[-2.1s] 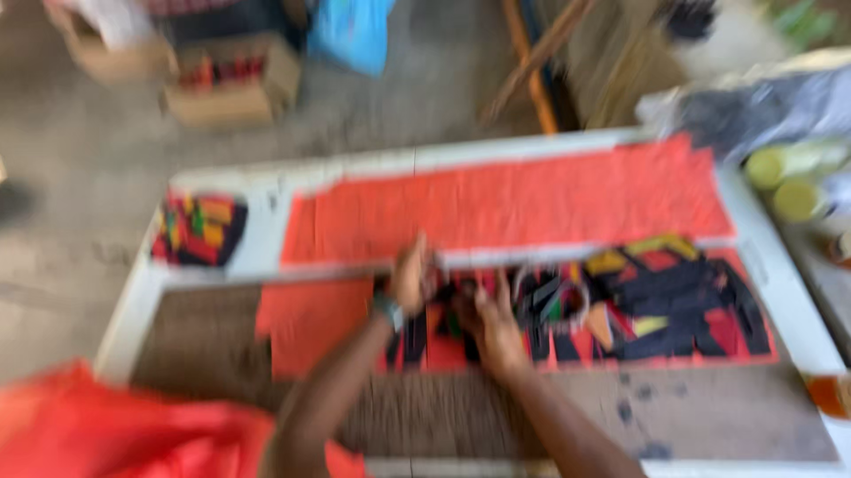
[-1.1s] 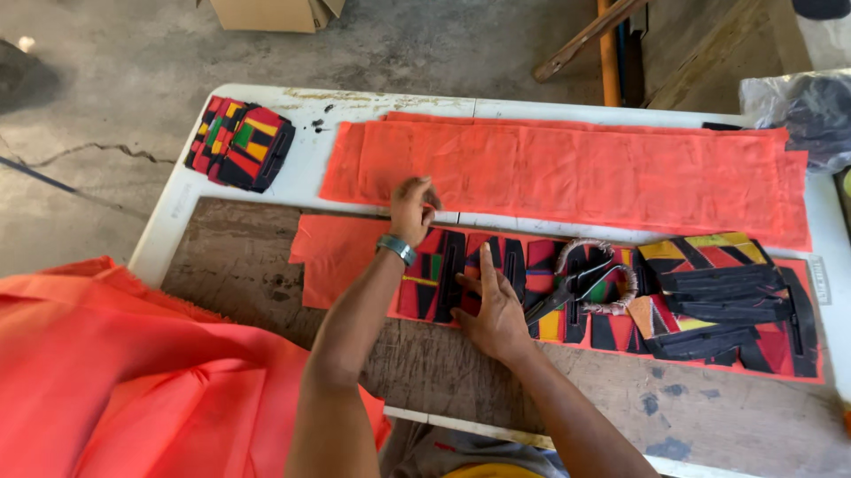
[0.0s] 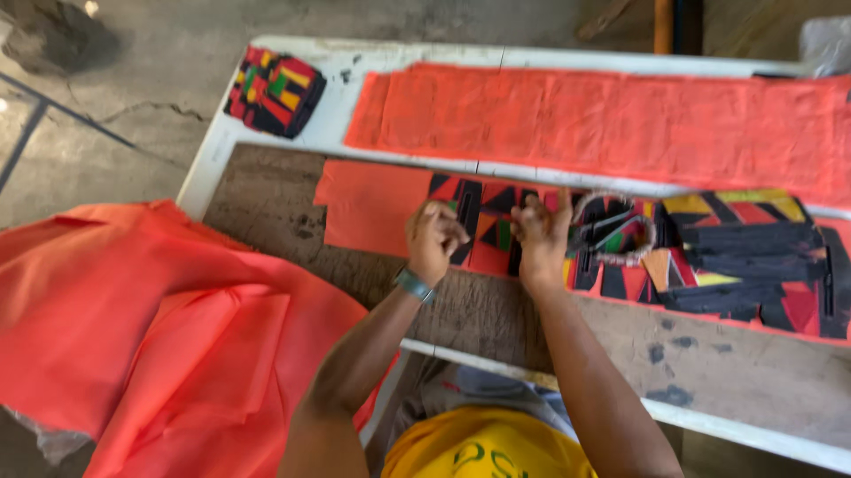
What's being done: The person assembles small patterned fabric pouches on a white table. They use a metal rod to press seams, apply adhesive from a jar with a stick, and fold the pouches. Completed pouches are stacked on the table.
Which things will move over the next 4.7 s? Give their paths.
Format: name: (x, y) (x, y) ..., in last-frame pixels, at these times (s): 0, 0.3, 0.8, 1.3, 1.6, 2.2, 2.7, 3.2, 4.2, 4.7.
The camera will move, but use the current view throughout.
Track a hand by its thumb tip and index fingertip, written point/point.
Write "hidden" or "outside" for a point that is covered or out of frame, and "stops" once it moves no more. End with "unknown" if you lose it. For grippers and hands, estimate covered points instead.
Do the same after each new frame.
patchwork pouch panel with black strip: (738, 223) (738, 223) (738, 223) (736, 203) (733, 200) (735, 320) (736, 324) (732, 326) (740, 347) (743, 343)
left hand: (435, 210)/(454, 224) (474, 212)/(489, 228) (567, 159)/(556, 151) (718, 216)/(700, 168) (711, 205)/(694, 153) (713, 315)/(719, 290) (711, 338)/(739, 301) (712, 353)/(737, 316) (717, 381)/(747, 348) (722, 383)/(749, 345)
right hand: (521, 215)/(559, 187) (599, 244)/(609, 212) (641, 338)/(660, 310) outside outside outside outside outside (800, 442)/(806, 408) (775, 445)/(788, 405)

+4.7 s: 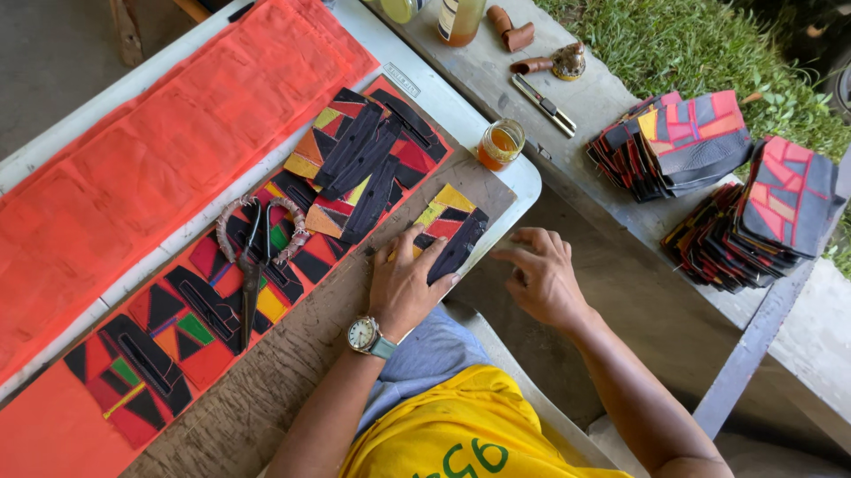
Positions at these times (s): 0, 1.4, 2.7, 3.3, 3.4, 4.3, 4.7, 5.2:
patchwork pouch panel with black strip: (443, 235) (446, 220) (435, 232) (442, 220) (445, 216) (454, 212) stops
left hand: (455, 279)/(442, 240) (437, 229)/(445, 197) (428, 243)/(429, 214) (436, 234)/(439, 204) (439, 232)/(442, 204) (446, 238)/(452, 203) stops
right hand: (510, 278)/(490, 252) (537, 273)/(521, 188) (510, 243)/(501, 178) (525, 155)/(495, 140) (526, 161)/(495, 135) (501, 309)/(481, 231) (489, 308)/(469, 258) (481, 302)/(456, 272)

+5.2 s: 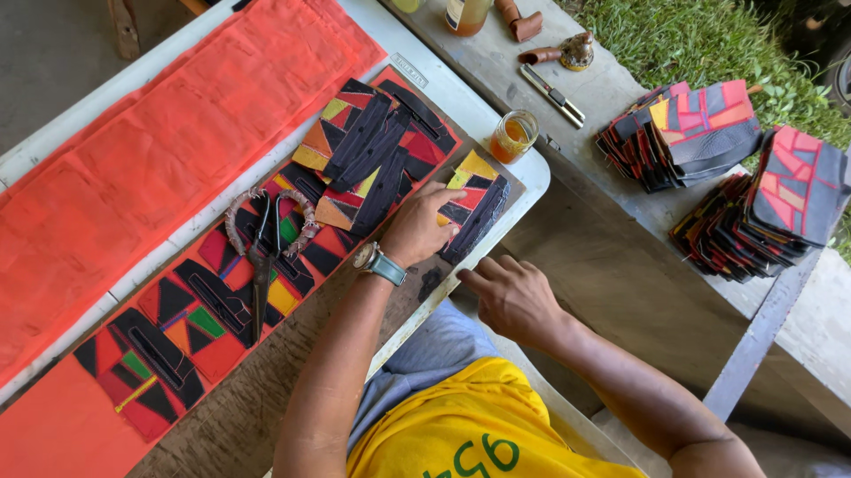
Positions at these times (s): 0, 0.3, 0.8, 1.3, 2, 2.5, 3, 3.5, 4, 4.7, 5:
patchwork pouch panel with black strip: (465, 203) (436, 202) (445, 198) (442, 198) (444, 199) (444, 215) (459, 215) stops
left hand: (458, 230)/(463, 195) (448, 234)/(428, 198) (455, 238)/(461, 212) (449, 237)/(458, 215) (448, 236)/(458, 214) (484, 226)/(456, 216) (466, 230)/(460, 200) (456, 242)/(462, 205) (458, 236)/(462, 202) (457, 238)/(460, 198) (453, 241)/(461, 196)
right hand: (489, 291)/(464, 262) (529, 161)/(526, 137) (528, 161)/(521, 136) (520, 261)/(499, 221) (504, 293)/(483, 232) (509, 180)/(513, 137) (526, 178)/(524, 131) (525, 270)/(509, 197) (511, 283)/(499, 216) (515, 160)/(510, 137) (531, 225)/(525, 157)

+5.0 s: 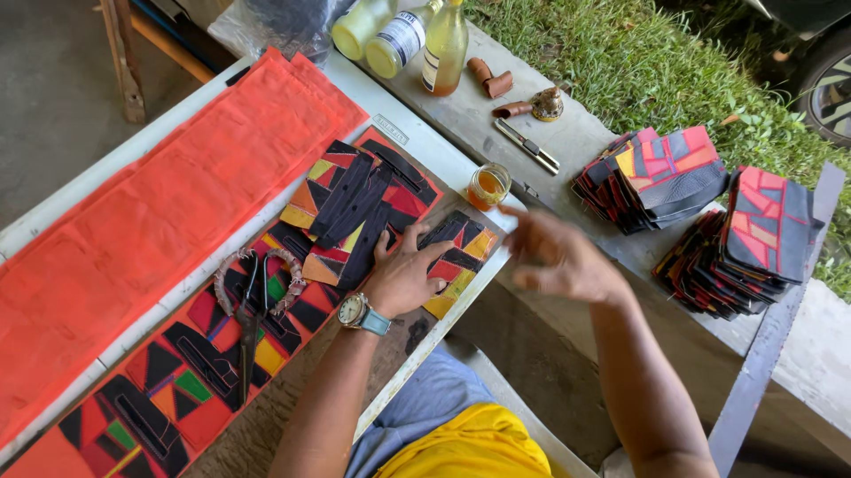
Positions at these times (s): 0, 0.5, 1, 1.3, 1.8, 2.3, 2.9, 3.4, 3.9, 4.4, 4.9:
patchwork pouch panel with black strip: (452, 260) (452, 259) (453, 259) (457, 256) (444, 271) (429, 246) (434, 248) (430, 253) (395, 267) (218, 363) outside
left hand: (441, 287)/(447, 241) (446, 280)/(448, 245) (448, 280)/(449, 243) (445, 273)/(430, 228) (441, 274)/(421, 248) (428, 253)/(409, 243) (430, 256)/(408, 246) (427, 260)/(405, 242) (393, 275)/(382, 250) (186, 397)/(145, 370) outside
right hand: (514, 273)/(503, 207) (481, 349)/(469, 282) (477, 372)/(453, 302) (478, 354)/(447, 307) (508, 214)/(508, 187) (508, 246)/(506, 209) (487, 328)/(465, 277) (492, 317)/(463, 279) (432, 310)/(425, 273) (257, 383)/(261, 301) (247, 391)/(227, 324)

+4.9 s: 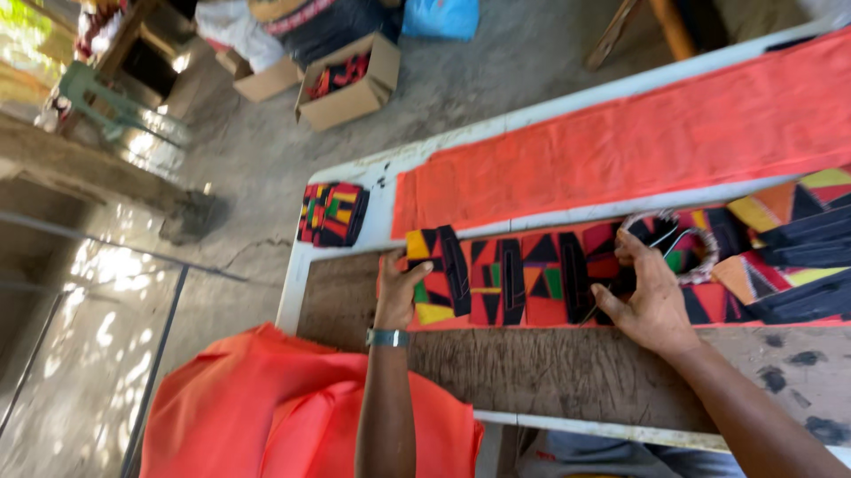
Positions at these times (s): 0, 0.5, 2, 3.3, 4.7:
left hand: (429, 263)/(414, 244) (434, 276)/(418, 262) (445, 271)/(422, 237) (382, 289)/(405, 287) (460, 190)/(477, 196)
right hand: (596, 289)/(624, 232) (604, 290)/(623, 235) (584, 363)/(543, 320) (518, 292)/(522, 237) (519, 283)/(521, 229)

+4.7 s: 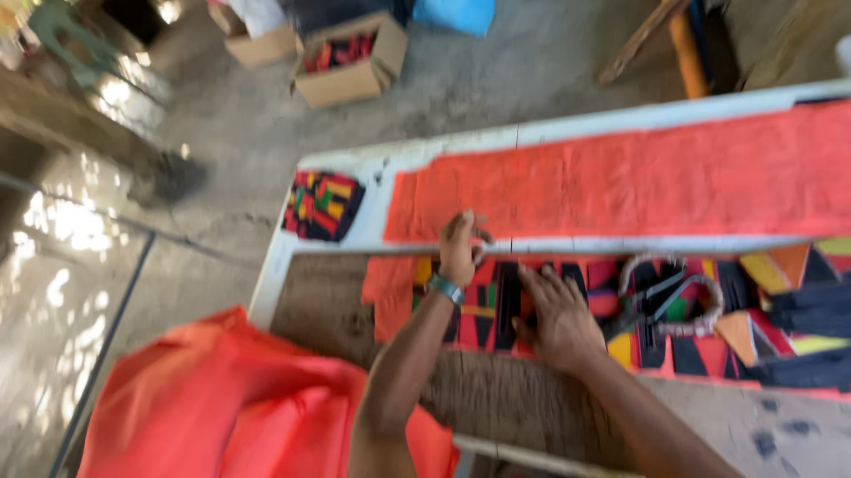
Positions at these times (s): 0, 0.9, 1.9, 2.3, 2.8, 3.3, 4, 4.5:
left hand: (463, 212)/(481, 219) (395, 294)/(420, 293) (405, 221)/(420, 224) (423, 209)/(436, 216) (459, 209)/(468, 213) (457, 225)/(467, 235) (441, 281)/(463, 284) (406, 286)/(431, 286)

